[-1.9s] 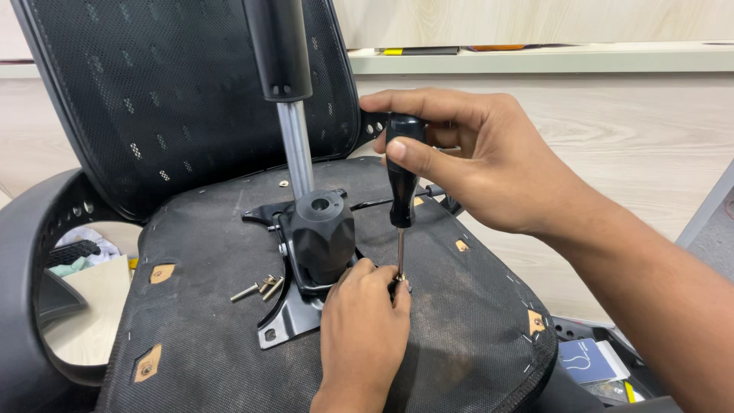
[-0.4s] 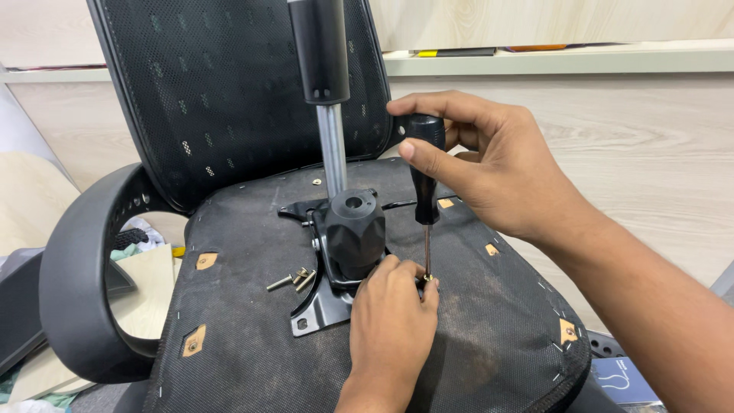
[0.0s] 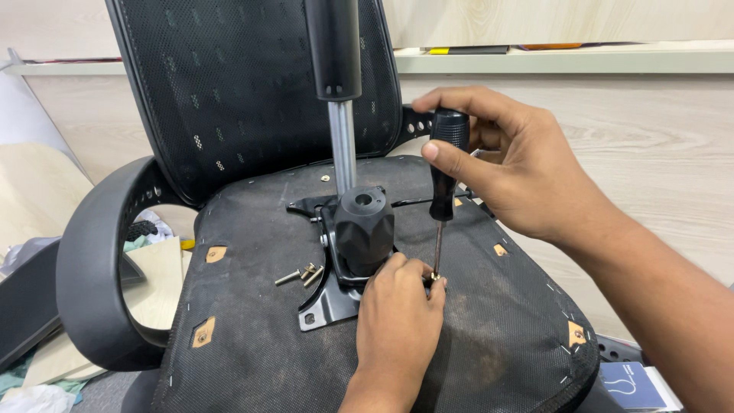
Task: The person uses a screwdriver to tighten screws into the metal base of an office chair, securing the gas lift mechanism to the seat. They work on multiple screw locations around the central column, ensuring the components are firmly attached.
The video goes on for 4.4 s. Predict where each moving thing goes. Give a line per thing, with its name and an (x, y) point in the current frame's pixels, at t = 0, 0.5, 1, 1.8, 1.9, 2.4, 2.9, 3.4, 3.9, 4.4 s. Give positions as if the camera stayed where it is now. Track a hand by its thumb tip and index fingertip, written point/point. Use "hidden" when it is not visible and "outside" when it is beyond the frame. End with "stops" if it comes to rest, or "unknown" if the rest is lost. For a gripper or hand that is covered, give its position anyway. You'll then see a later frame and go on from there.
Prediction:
black-handled screwdriver: (444, 192) (448, 190) (456, 191) (450, 190) (454, 190) (451, 195) (448, 192) (418, 201) (384, 204) (424, 189)
right hand: (431, 156)/(420, 111) (437, 143)/(424, 104) (451, 145)/(439, 116) (454, 141)/(426, 102) (451, 146)/(433, 114) (453, 151)/(438, 129) (437, 158)/(418, 116) (399, 157)/(378, 126) (354, 165)/(322, 132) (418, 124)/(393, 97)

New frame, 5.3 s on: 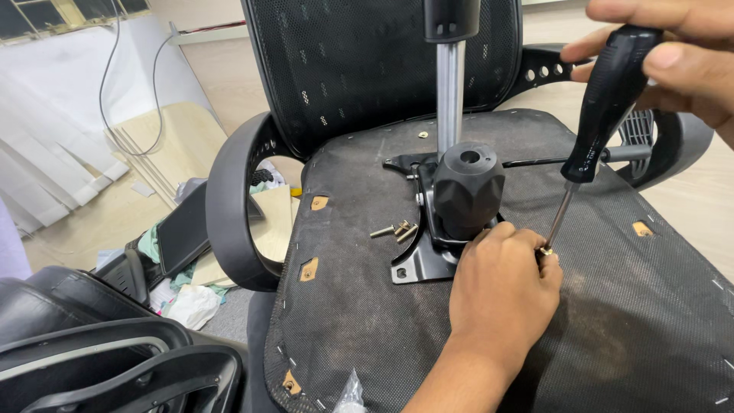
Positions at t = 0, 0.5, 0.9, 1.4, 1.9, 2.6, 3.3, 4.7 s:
black-handled screwdriver: (591, 140) (587, 138) (583, 139) (583, 140) (565, 140) (569, 145) (569, 147) (584, 143)
brass-coloured screw: (547, 251) (548, 249) (548, 250) (549, 251) (562, 252) (548, 256) stops
right hand: (636, 60)/(599, 19) (629, 58)/(592, 21) (600, 59)/(575, 25) (571, 65)/(562, 40) (538, 85)/(527, 64) (595, 60)/(555, 39) (568, 82)/(542, 47) (563, 85)/(558, 73)

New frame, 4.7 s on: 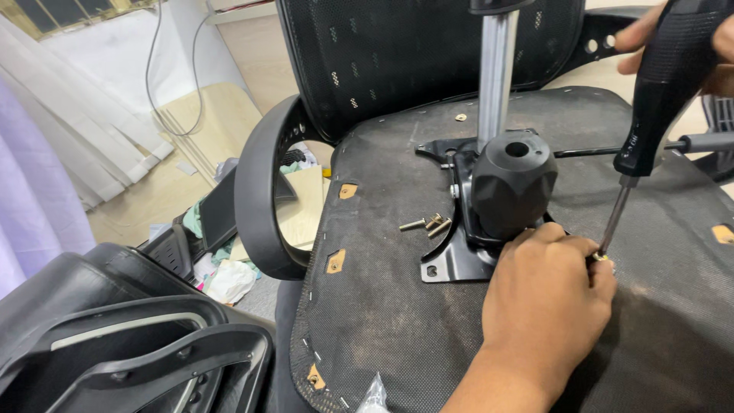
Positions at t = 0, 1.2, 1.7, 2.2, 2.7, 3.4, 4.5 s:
black-handled screwdriver: (648, 126) (681, 131) (618, 142) (630, 136) (644, 135) (659, 129) (677, 142)
right hand: (628, 58)/(621, 44) (720, 54)/outside (627, 69)/(592, 24) (623, 76)/(598, 27) (642, 82)/outside (701, 37)/outside (707, 58)/(680, 14)

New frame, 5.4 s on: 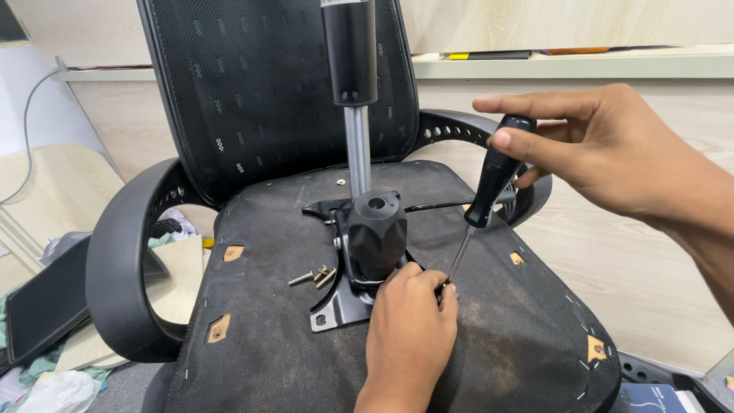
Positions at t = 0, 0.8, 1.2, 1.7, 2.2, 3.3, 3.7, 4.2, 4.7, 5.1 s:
black-handled screwdriver: (484, 200) (466, 199) (465, 198) (464, 197) (469, 199) (475, 200) (472, 198) (468, 196) stops
right hand: (505, 146)/(491, 119) (464, 148)/(438, 110) (475, 131)/(438, 111) (465, 135)/(432, 104) (469, 144)/(439, 117) (462, 158)/(445, 121) (468, 149)/(444, 122) (465, 131)/(436, 73) (469, 129)/(445, 85) (471, 131)/(432, 91)

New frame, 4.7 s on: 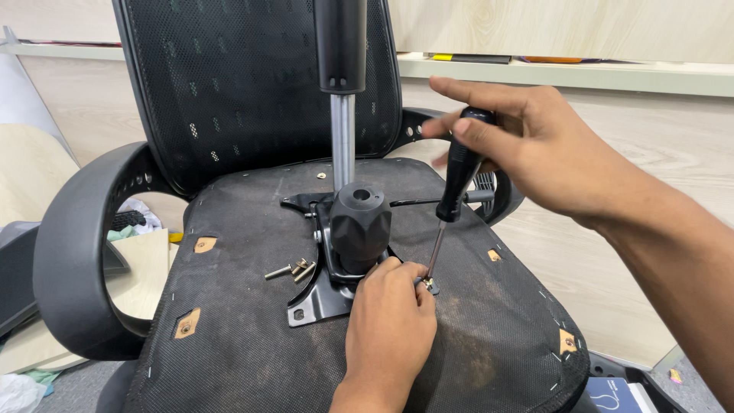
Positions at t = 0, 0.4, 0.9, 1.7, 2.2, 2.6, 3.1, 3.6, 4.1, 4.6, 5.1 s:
left hand: (423, 286)/(421, 272) (432, 282)/(426, 273) (426, 282)/(423, 267) (428, 286)/(422, 271) (425, 285)/(420, 268) (426, 284)/(421, 270) (432, 284)/(424, 272) (433, 283)/(422, 278) (439, 263)/(431, 258) stops
right hand: (457, 124)/(434, 80) (458, 126)/(422, 84) (449, 141)/(422, 95) (461, 137)/(433, 91) (445, 152)/(404, 100) (421, 162)/(390, 124) (434, 159)/(413, 117) (429, 151)/(403, 115) (452, 132)/(414, 113) (461, 123)/(438, 116) (464, 144)/(427, 113)

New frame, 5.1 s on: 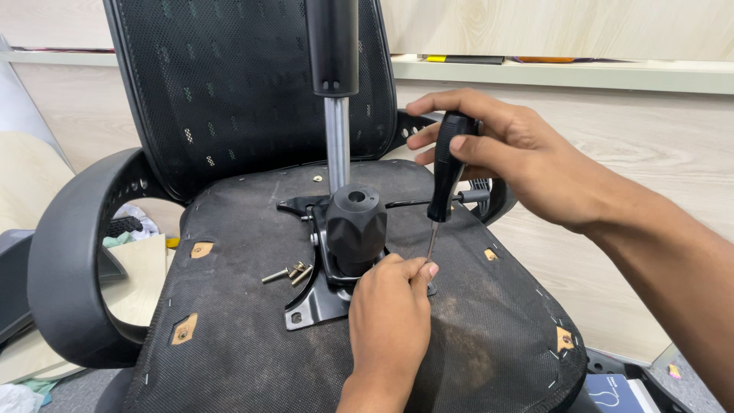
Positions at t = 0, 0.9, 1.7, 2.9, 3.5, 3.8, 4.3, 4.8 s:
left hand: (432, 264)/(426, 261) (430, 271)/(422, 268) (430, 268)/(423, 268) (428, 272)/(424, 283) (419, 294)/(418, 273) stops
right hand: (454, 145)/(417, 115) (432, 124)/(408, 120) (419, 159)/(403, 126) (422, 149)/(397, 106) (430, 154)/(413, 117) (440, 148)/(421, 119) (445, 151)/(412, 118) (467, 147)/(441, 116)

